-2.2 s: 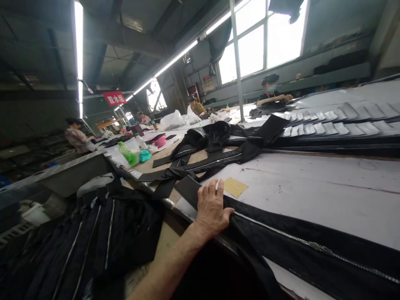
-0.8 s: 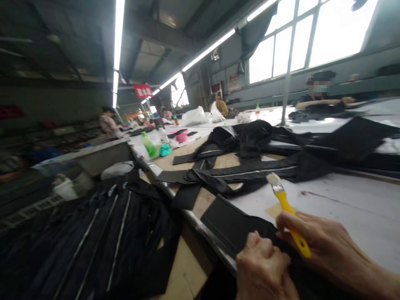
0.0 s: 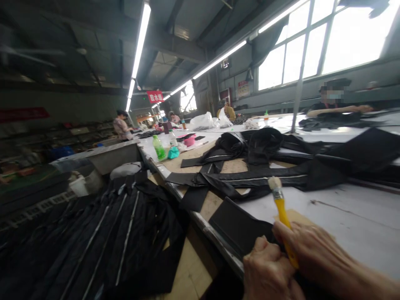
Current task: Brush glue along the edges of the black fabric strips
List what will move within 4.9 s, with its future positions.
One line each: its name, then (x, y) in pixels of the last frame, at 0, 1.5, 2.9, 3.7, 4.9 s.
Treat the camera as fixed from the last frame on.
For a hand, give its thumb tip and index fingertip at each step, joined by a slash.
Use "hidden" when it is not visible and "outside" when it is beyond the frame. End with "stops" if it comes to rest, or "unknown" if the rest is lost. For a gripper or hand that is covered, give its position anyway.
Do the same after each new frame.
yellow-handled glue brush: (283, 218) (300, 217) (285, 221) (285, 208) (288, 231)
black fabric strip with zipper: (316, 287) outside outside outside outside
left hand: (290, 273)/(295, 277) (284, 267)/(299, 272) (287, 275)/(299, 276) (288, 276)/(300, 269) (288, 274)/(300, 276)
right hand: (280, 240)/(283, 244) (296, 237)/(299, 238) (267, 223)/(278, 233) (270, 213)/(277, 224) (275, 230)/(276, 235)

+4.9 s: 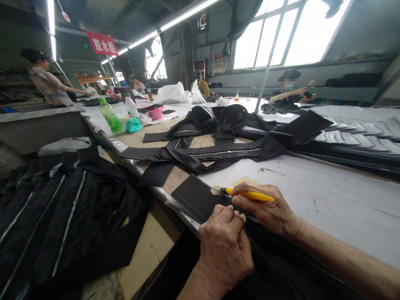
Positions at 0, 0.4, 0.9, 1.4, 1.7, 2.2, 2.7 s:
yellow-handled glue brush: (244, 193) (261, 184) (257, 182) (244, 176) (266, 189) (264, 206) (262, 202)
black fabric strip with zipper: (297, 257) (298, 252) (298, 251) (303, 255) (310, 265) (305, 262) (320, 269)
right hand: (233, 194)/(234, 199) (245, 185)/(246, 191) (242, 184)/(247, 193) (231, 181)/(240, 189) (246, 190)/(251, 198) (248, 212)/(267, 221) (245, 207)/(261, 217)

